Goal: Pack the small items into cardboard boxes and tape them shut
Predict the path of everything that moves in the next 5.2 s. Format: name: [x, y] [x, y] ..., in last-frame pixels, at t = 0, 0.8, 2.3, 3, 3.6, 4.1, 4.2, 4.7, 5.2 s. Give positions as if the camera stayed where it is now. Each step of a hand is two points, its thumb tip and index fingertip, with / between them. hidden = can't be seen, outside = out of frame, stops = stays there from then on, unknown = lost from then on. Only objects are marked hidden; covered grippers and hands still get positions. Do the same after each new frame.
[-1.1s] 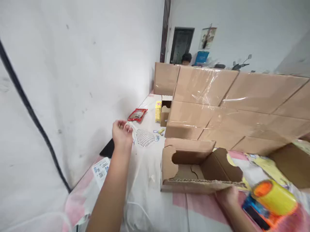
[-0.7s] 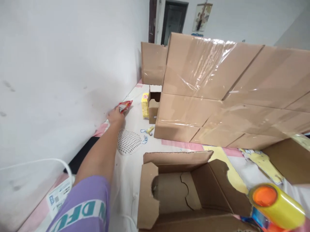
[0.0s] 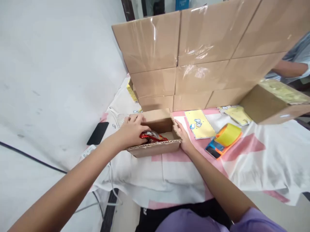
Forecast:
brown cardboard box: [154, 137] [156, 137] [160, 141] [158, 152] [161, 151] [162, 148] [164, 149] [162, 154] [162, 154]
red snack packet: [153, 136] [170, 153] [170, 153] [170, 153] hidden hidden hidden hidden hidden
orange and blue tape dispenser with yellow tape: [224, 140] [224, 140] [224, 140] [224, 140] [224, 140] [219, 139] [218, 138] [208, 151] [211, 153]
left hand: [148, 138]/[150, 128] [142, 136]/[142, 135] [157, 139]/[156, 134] [130, 137]/[136, 131] [152, 146]/[151, 139] [162, 151]/[160, 143] [165, 153]/[164, 144] [210, 181]/[210, 191] [197, 180]/[196, 189]
right hand: [179, 128]/[174, 120] [181, 129]/[175, 120] [176, 134]/[176, 117] [185, 153]/[176, 128] [177, 143]/[172, 121] unknown

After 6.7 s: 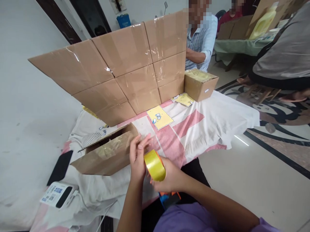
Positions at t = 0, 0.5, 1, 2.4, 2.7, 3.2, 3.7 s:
brown cardboard box: [107, 152] [107, 152] [107, 152] [112, 145] [114, 145] stops
orange and blue tape dispenser with yellow tape: [159, 175] [175, 126] [168, 125] stops
strip of clear tape: hidden [137, 160] [129, 147] [112, 137] stops
left hand: [139, 145]/[141, 137] [130, 152]/[131, 148] [113, 158]/[105, 149] [117, 154]/[117, 142] [117, 155]/[119, 143] [118, 153]/[118, 141] [117, 152]/[118, 141]
right hand: [153, 186]/[151, 172] [168, 124]/[176, 113] [129, 134]/[131, 137] [126, 138]/[125, 120] [133, 132]/[132, 120] [143, 110]/[144, 108] [148, 115]/[149, 113]

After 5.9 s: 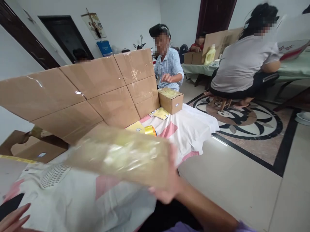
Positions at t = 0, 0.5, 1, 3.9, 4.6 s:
brown cardboard box: hidden [175, 104] [169, 99] stops
brown cardboard box: [34, 147] [34, 147] [32, 145] [91, 165] [95, 162]
small yellow carton: [15, 159] [15, 159] [15, 159] [78, 169] [84, 163]

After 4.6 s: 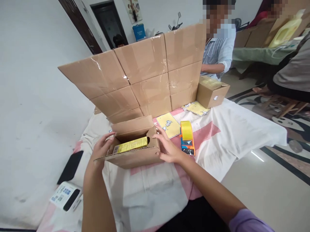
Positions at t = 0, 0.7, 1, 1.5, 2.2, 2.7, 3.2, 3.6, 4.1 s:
orange and blue tape dispenser with yellow tape: [187, 137] [187, 137] [187, 137] [187, 138] [185, 162] [201, 173] [221, 187] [223, 186] [227, 203]
brown cardboard box: [133, 145] [133, 149] [135, 148] [141, 150] [135, 160] stops
left hand: [114, 136]/[114, 134] [101, 135]/[120, 137] [118, 136]/[118, 132] [135, 143]/[135, 140] [189, 194]/[188, 192] [196, 217]/[192, 219] [205, 228]/[206, 228] [202, 231]/[196, 225] outside/[199, 214]
right hand: [156, 154]/[151, 138] [152, 157]/[150, 131] [151, 145]/[153, 122] [187, 132]/[197, 121] [203, 164]/[195, 164] unknown

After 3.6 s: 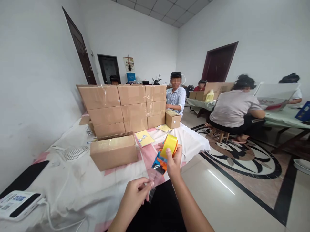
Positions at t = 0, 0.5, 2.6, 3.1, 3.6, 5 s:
orange and blue tape dispenser with yellow tape: [166, 153] [164, 157] [161, 163] [157, 167] [147, 174] hidden
right hand: [168, 148]/[170, 147] [170, 148]/[172, 148] [165, 152]/[166, 153] [161, 155]/[163, 156] [150, 162]/[153, 160] unknown

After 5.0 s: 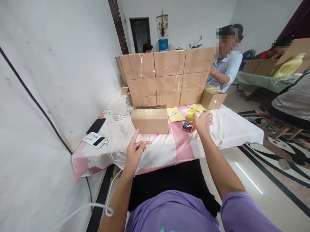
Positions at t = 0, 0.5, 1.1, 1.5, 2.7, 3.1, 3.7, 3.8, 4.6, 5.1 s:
brown cardboard box: [150, 120] [150, 120] [151, 121] [149, 122] [149, 123] [149, 120] [147, 115] [148, 114] stops
strip of clear tape: [147, 140] [167, 125] [147, 107] [143, 113] [143, 114] [148, 113] hidden hidden hidden hidden
left hand: [145, 141]/[139, 131] [146, 142]/[146, 138] [153, 119]/[149, 113] [149, 123]/[147, 116] [147, 122]/[142, 111] [145, 122]/[142, 115] [136, 119]/[138, 112] [138, 120]/[140, 112] [141, 120]/[144, 111] [140, 121]/[142, 112]

